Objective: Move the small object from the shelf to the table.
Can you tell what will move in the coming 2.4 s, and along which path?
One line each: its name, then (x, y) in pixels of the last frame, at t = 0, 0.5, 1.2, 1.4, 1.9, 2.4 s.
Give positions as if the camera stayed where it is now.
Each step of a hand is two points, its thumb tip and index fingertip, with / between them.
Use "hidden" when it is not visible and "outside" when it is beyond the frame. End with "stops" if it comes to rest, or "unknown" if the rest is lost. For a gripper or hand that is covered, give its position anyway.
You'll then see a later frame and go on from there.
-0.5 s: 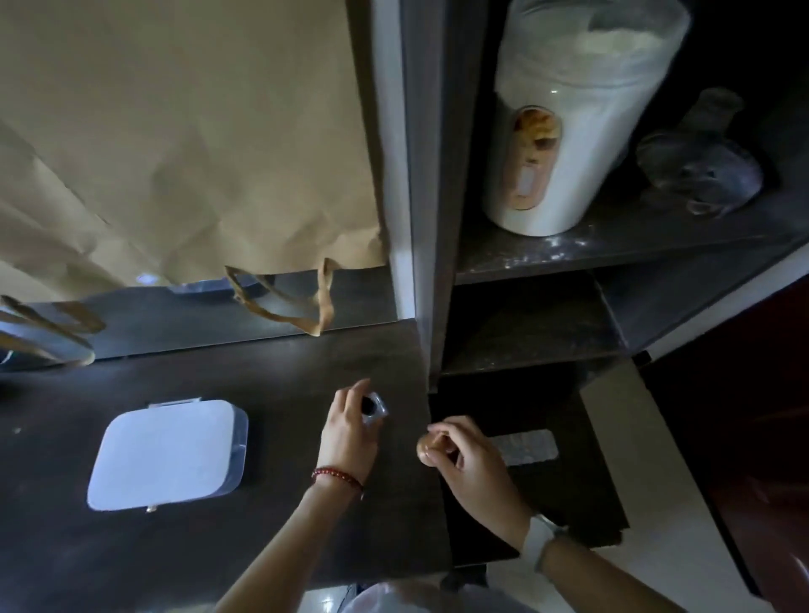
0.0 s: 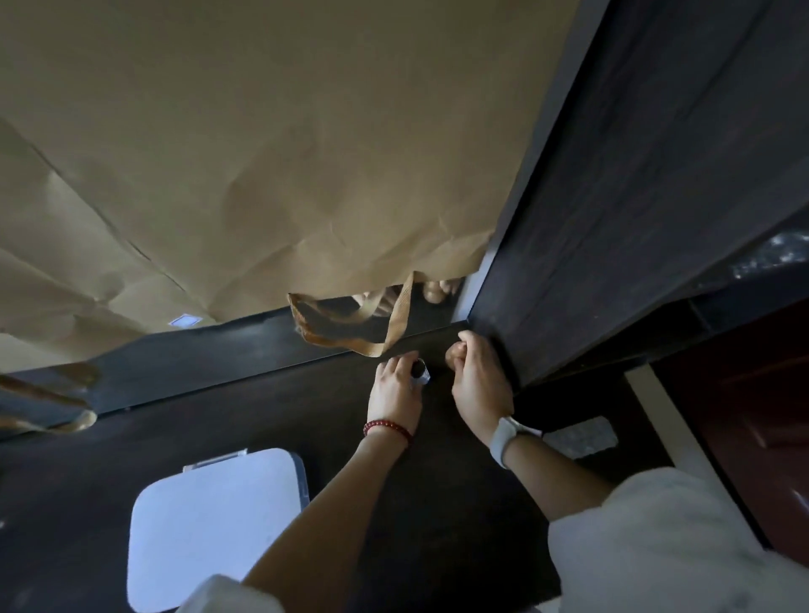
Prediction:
left hand: (415, 375)/(413, 346) (403, 410)/(388, 378) (13, 605)/(6, 564) (46, 544)/(27, 502) outside outside
right hand: (458, 363)/(458, 334) (447, 404)/(461, 354) (99, 580)/(103, 548) (29, 596)/(33, 566) (24, 567)/(45, 529) outside

